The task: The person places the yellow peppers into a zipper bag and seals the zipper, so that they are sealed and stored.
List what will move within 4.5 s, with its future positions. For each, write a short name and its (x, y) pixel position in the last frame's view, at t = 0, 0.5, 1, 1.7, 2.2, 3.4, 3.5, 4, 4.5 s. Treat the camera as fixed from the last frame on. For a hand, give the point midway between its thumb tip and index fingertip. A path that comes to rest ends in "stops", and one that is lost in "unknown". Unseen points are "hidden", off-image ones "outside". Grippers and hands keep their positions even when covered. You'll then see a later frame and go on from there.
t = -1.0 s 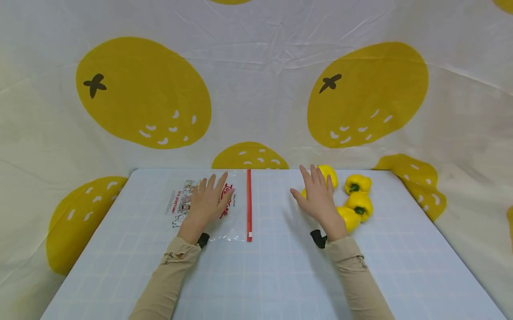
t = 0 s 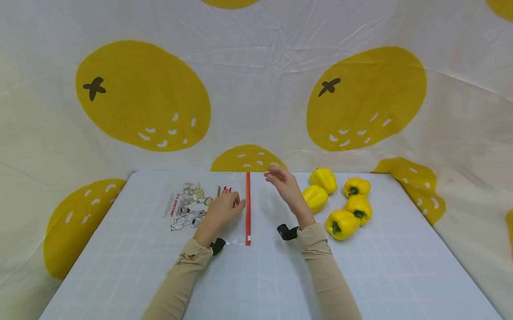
left hand: (240, 206) (245, 221) (245, 226) (247, 226) (246, 226) (249, 222) (250, 222) (253, 223) (254, 225)
right hand: (267, 174) (252, 200) (253, 206) (248, 213) (248, 214) (254, 211) (255, 211) (255, 211) (272, 191)

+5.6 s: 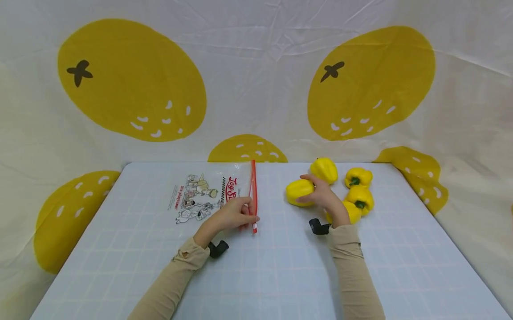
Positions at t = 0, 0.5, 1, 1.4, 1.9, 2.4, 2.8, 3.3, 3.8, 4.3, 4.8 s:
yellow bell pepper: (301, 192) (299, 189) (282, 173) (267, 185) (261, 187) (256, 185) (254, 184) (246, 184) (246, 185) (245, 186) (239, 181)
right hand: (300, 188) (298, 186) (283, 172) (267, 183) (262, 184) (263, 184) (262, 185) (261, 184) (262, 186) (257, 190) (254, 186)

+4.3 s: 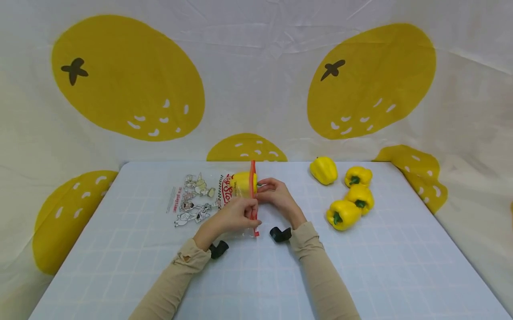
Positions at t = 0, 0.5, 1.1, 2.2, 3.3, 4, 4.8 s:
yellow bell pepper: (244, 185) (236, 180) (232, 183) stops
yellow bell pepper: (324, 170) (324, 170) (324, 170) (320, 173) (280, 165) (267, 181) (259, 182)
right hand: (256, 189) (253, 185) (271, 172) (320, 166) (287, 159) (274, 174) (265, 178)

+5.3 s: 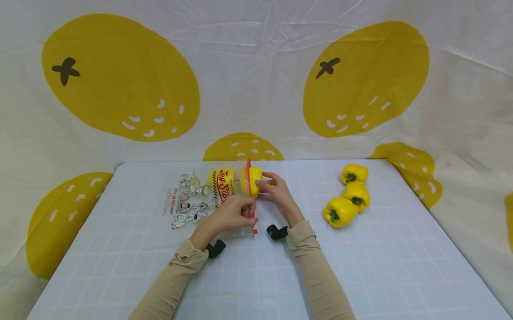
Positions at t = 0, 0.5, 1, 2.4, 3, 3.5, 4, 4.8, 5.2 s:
clear printed zipper bag: (205, 199) (205, 199) (205, 199) (206, 200) (211, 196) (216, 193) stops
left hand: (252, 221) (252, 222) (252, 224) (253, 225) (257, 223) (262, 219) stops
right hand: (258, 177) (260, 175) (261, 177) (260, 177) (260, 172) (262, 168) (292, 172) (337, 216) (335, 214)

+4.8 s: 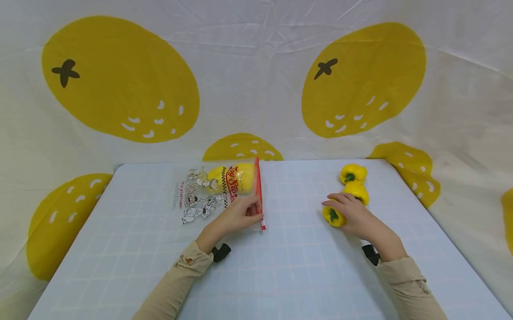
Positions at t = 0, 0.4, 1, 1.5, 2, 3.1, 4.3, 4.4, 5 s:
yellow bell pepper: (337, 212) (336, 210) (299, 172) (269, 187) (261, 198) (247, 196) stops
yellow bell pepper: (357, 193) (357, 193) (357, 193) (357, 193) (357, 193) (357, 193) (357, 193) (357, 193) (354, 204)
right hand: (335, 215) (334, 214) (303, 163) (272, 180) (265, 191) (263, 204) (367, 194) (368, 197) (357, 204)

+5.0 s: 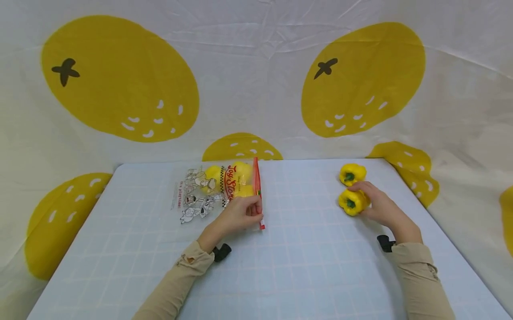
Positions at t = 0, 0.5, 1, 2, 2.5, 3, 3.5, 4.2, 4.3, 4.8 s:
yellow bell pepper: (353, 201) (340, 194) (301, 175) (271, 192) (270, 191) (269, 180) (265, 187) (256, 197) (256, 196) (252, 195)
right hand: (356, 203) (340, 196) (300, 174) (273, 186) (270, 185) (271, 174) (265, 181) (262, 191) (264, 192) (267, 195)

